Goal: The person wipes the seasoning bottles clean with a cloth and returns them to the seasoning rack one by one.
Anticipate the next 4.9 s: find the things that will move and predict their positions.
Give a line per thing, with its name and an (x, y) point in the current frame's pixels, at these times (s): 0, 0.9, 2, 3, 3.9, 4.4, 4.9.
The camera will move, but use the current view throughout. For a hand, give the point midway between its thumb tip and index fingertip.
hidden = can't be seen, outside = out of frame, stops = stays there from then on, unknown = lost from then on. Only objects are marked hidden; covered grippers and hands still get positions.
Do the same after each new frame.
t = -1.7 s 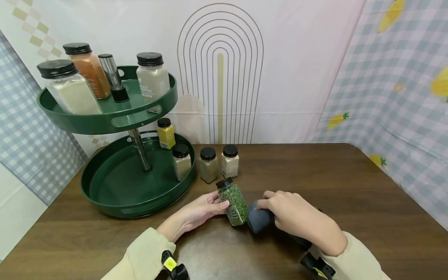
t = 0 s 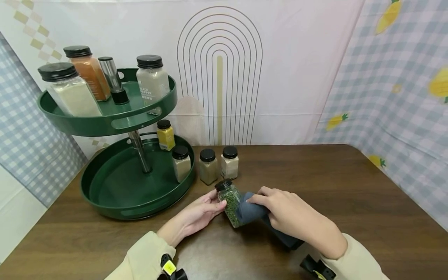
blue-gray cleaning cloth: (255, 212) (256, 193) (253, 215) (240, 201) (261, 221) (244, 197) (248, 216)
right hand: (261, 205) (258, 187) (259, 211) (246, 201) (264, 216) (251, 194) (254, 210)

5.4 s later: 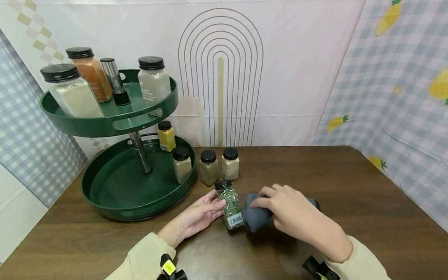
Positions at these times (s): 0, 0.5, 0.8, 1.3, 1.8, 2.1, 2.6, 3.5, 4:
glass jar of green herbs with black lid: (230, 205) (233, 211) (229, 204) (230, 202) (223, 190) (219, 192) (228, 203) (225, 210) (228, 206)
blue-gray cleaning cloth: (258, 215) (245, 198) (250, 207) (260, 219) (257, 198) (253, 196) (253, 192) (252, 193) (262, 184)
left hand: (228, 193) (232, 198) (229, 197) (227, 192) (221, 188) (222, 193) (226, 193) (235, 204) (236, 207)
right hand: (263, 206) (253, 194) (258, 203) (267, 211) (258, 191) (254, 189) (253, 184) (254, 190) (266, 181)

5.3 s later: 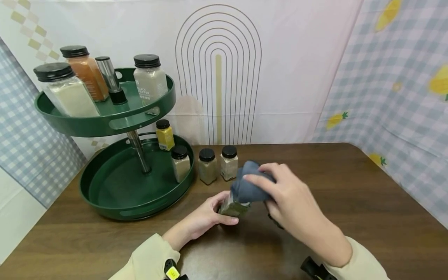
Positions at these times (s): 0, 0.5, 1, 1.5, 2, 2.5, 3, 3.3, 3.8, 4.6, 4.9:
blue-gray cleaning cloth: (251, 185) (248, 195) (259, 192) (251, 190) (247, 199) (256, 199) (277, 200) (254, 201) (255, 198) (263, 201) (267, 200)
right hand: (257, 186) (255, 192) (267, 188) (257, 186) (255, 194) (265, 199) (285, 197) (264, 197) (258, 194) (265, 194) (272, 196)

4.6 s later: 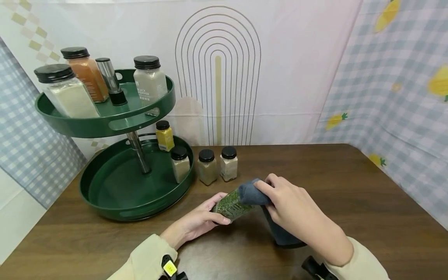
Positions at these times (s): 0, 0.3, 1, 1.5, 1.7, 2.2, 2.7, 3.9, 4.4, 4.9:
blue-gray cleaning cloth: (262, 201) (267, 201) (274, 189) (252, 201) (255, 200) (266, 197) (261, 189) (269, 184) (258, 200) (266, 202)
right hand: (264, 195) (271, 196) (275, 182) (258, 198) (261, 197) (276, 193) (267, 187) (275, 182) (258, 191) (269, 197)

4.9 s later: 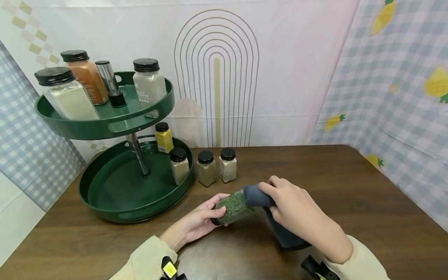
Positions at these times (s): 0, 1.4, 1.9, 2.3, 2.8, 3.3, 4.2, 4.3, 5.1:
glass jar of green herbs with black lid: (233, 208) (230, 206) (232, 206) (230, 208) (232, 217) (234, 212) (231, 209) (231, 209) (234, 203)
blue-gray cleaning cloth: (265, 203) (258, 197) (272, 203) (258, 208) (242, 197) (255, 197) (242, 191) (242, 190) (276, 194)
left hand: (232, 202) (231, 203) (231, 204) (230, 205) (240, 212) (238, 213) (239, 206) stops
right hand: (268, 197) (267, 194) (277, 196) (257, 190) (250, 197) (266, 196) (253, 190) (254, 190) (279, 190)

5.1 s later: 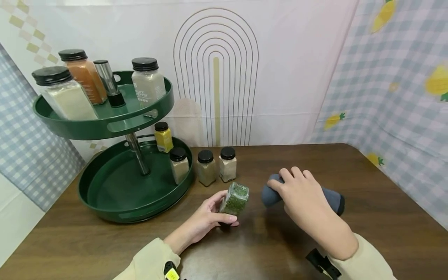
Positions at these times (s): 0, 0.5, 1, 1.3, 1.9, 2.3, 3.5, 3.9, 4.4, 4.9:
glass jar of green herbs with black lid: (234, 202) (236, 208) (234, 204) (231, 201) (221, 178) (165, 166) (154, 181) (159, 181) (165, 179) (168, 178)
blue-gray cleaning cloth: (277, 194) (247, 191) (259, 197) (269, 199) (279, 219) stops
left hand: (239, 205) (243, 206) (240, 205) (237, 199) (219, 178) (169, 153) (157, 176) (162, 177) (167, 175) (169, 173)
right hand: (279, 190) (257, 189) (269, 193) (271, 195) (238, 222) (179, 224) (168, 206) (172, 203) (183, 193) (188, 190)

